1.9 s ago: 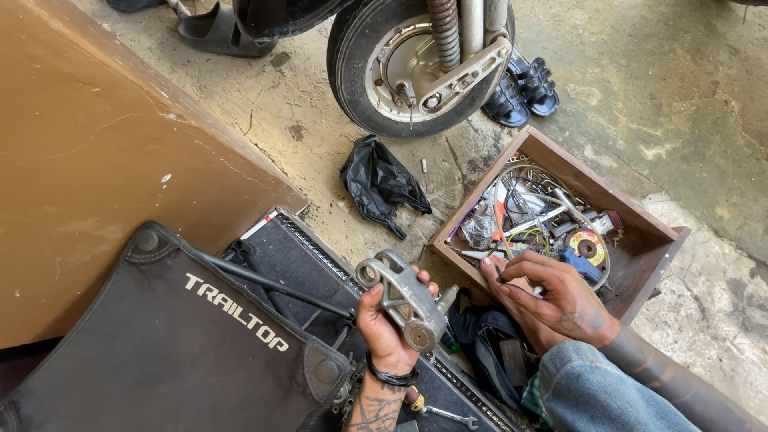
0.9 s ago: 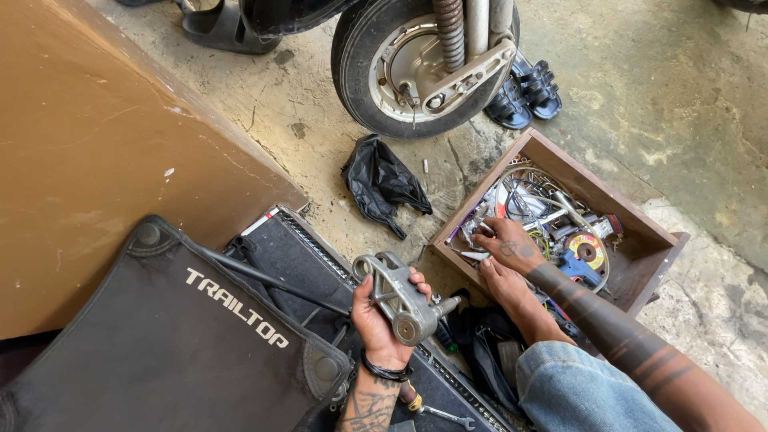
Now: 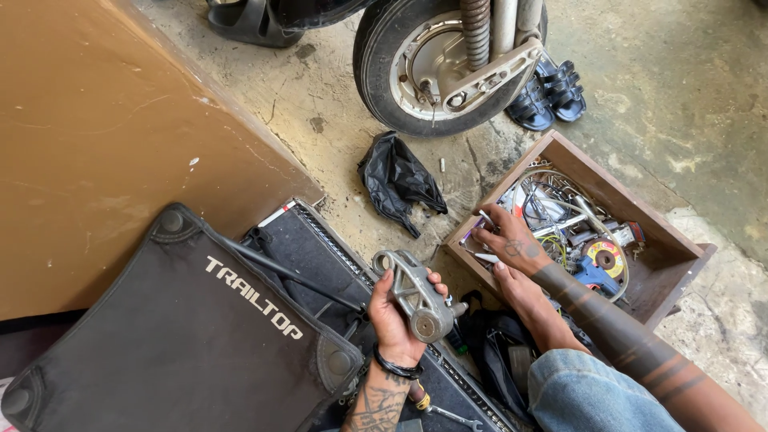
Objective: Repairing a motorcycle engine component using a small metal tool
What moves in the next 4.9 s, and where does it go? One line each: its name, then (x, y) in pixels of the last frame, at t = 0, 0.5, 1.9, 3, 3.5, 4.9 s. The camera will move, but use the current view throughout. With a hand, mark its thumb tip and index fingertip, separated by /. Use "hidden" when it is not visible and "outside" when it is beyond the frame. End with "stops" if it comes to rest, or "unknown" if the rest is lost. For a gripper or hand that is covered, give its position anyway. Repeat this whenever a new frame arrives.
grey forked metal link: (414, 295) (419, 295) (431, 295) (455, 326) (464, 332) (463, 337)
small thin metal tool: (486, 218) (496, 216) (477, 276) (487, 296) (507, 302) (502, 305)
left hand: (387, 273)/(422, 274) (398, 277)/(424, 275) (423, 297)/(417, 251) (444, 335)/(460, 297) (435, 345)/(482, 297) (436, 333)/(476, 302)
right hand: (475, 230)/(473, 214) (500, 224)/(495, 221) (490, 287)/(474, 276) (492, 297)/(487, 302) (500, 311)/(495, 309) (504, 312)/(498, 307)

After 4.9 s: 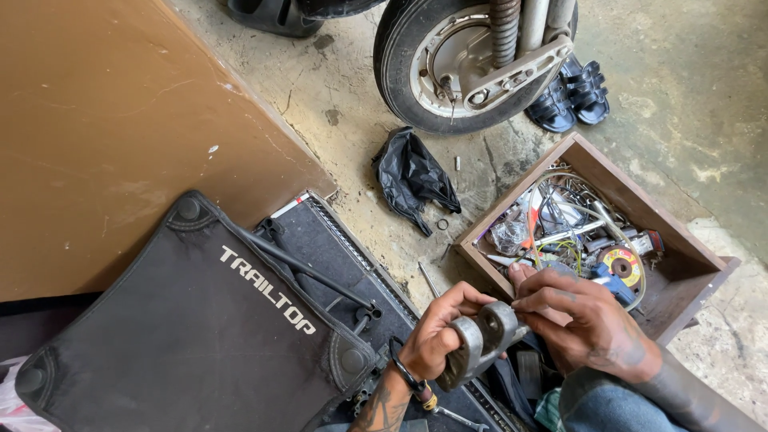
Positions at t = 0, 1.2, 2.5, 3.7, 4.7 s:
right hand: (523, 319)/(517, 314) (516, 327)/(518, 329) (521, 321)/(511, 315) (526, 313)/(516, 308) (524, 321)/(518, 316)

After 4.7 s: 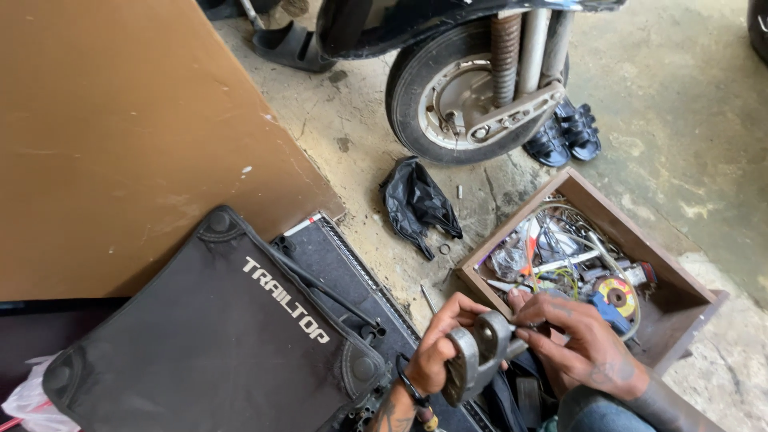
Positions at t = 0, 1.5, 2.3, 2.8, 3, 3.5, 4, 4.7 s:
left hand: (452, 341)/(490, 314) (457, 331)/(492, 313) (460, 333)/(486, 314) (461, 336)/(485, 317) (462, 335)/(490, 320) (468, 336)/(490, 322) (467, 339)/(491, 322) (461, 331)/(485, 322)
right hand: (524, 336)/(518, 333) (516, 332)/(509, 324) (514, 329)/(509, 325) (511, 336)/(508, 335) (512, 341)/(508, 338) (518, 327)/(510, 321) (510, 339)/(515, 342) (516, 330)/(508, 318)

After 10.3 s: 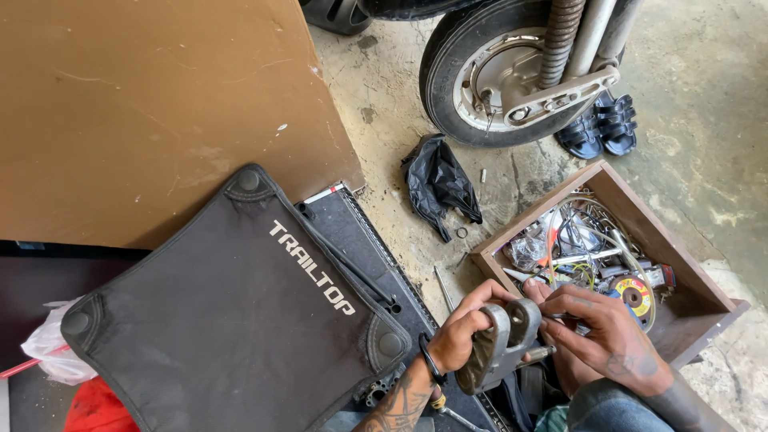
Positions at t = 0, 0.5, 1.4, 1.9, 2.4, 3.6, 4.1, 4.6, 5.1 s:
right hand: (541, 325)/(544, 326) (542, 326)/(540, 322) (540, 328)/(540, 322) (542, 327)/(537, 319) (544, 320)/(536, 312) (540, 322)/(535, 313) (539, 325)/(536, 317) (538, 326)/(536, 317) (541, 320)/(535, 310)

